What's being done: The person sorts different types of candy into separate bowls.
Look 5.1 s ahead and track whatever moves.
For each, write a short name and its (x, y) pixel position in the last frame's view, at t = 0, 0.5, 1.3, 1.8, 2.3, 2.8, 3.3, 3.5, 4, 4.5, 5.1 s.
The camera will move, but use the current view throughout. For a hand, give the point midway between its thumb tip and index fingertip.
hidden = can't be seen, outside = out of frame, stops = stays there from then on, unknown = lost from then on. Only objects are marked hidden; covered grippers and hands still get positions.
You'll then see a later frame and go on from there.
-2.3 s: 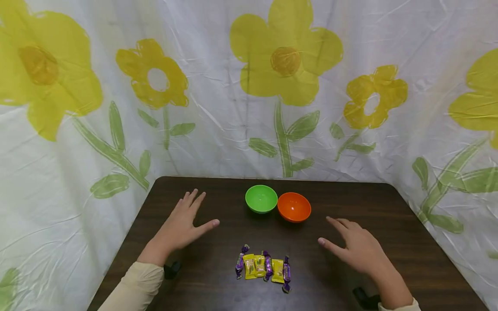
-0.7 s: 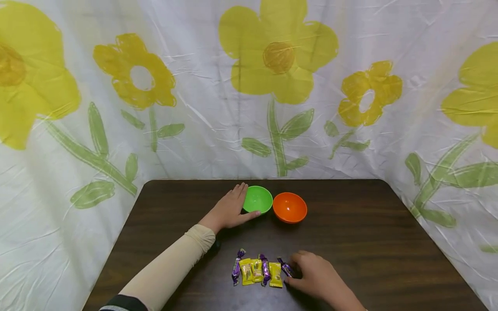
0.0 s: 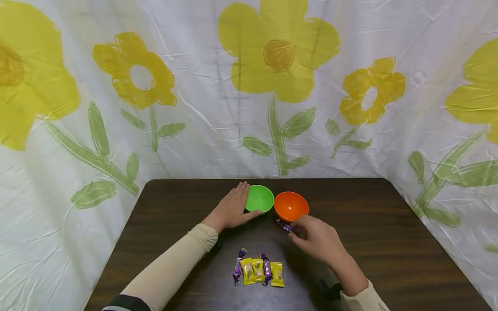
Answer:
purple wrapped candy: (286, 228) (261, 201) (255, 204) stops
purple wrapped candy: (267, 269) (267, 269) (266, 264) (265, 265) (262, 263) (271, 216) (266, 193) (260, 204) stops
purple wrapped candy: (238, 267) (238, 267) (238, 267) (238, 267) (238, 267) (238, 267) (238, 267) (238, 267) (238, 267) (236, 267) (240, 253)
right hand: (287, 235) (264, 196) (263, 273) (262, 274) (264, 271) (267, 222) (261, 193) (257, 198) (239, 252) (234, 263) (243, 250)

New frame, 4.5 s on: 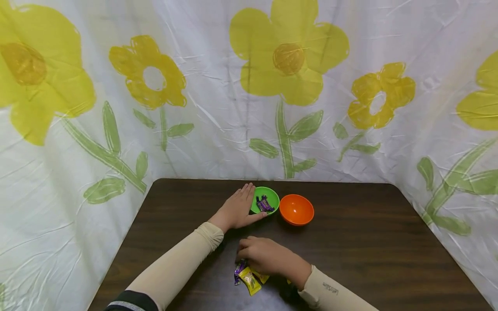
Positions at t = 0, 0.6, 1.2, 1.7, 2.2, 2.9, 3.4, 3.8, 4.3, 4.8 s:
purple wrapped candy: (240, 268) (245, 253) (273, 199) (263, 207) stops
yellow wrapped candy: (251, 282) (251, 282) (251, 282) (251, 282) (251, 282) (251, 282) (256, 284) (254, 283) (261, 267) (275, 230)
right hand: (239, 263) (248, 251) (271, 202) (275, 203) (292, 205) stops

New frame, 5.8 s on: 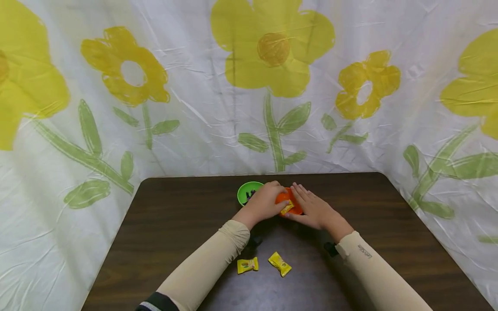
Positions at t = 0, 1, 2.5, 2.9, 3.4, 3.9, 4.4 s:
yellow wrapped candy: (247, 265) (248, 265) (262, 220) (268, 207) (284, 204) stops
left hand: (285, 199) (246, 262) (261, 223) (267, 209) (282, 198) (283, 213) (278, 271)

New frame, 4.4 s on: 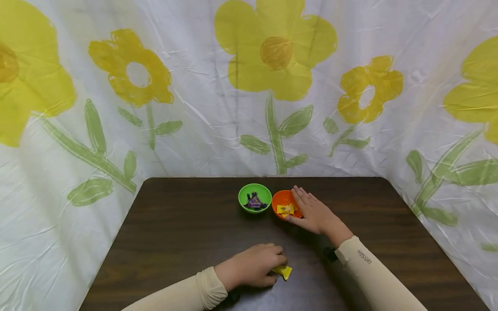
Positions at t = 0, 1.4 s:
yellow wrapped candy: (283, 270) (272, 206)
left hand: (277, 274) (271, 208)

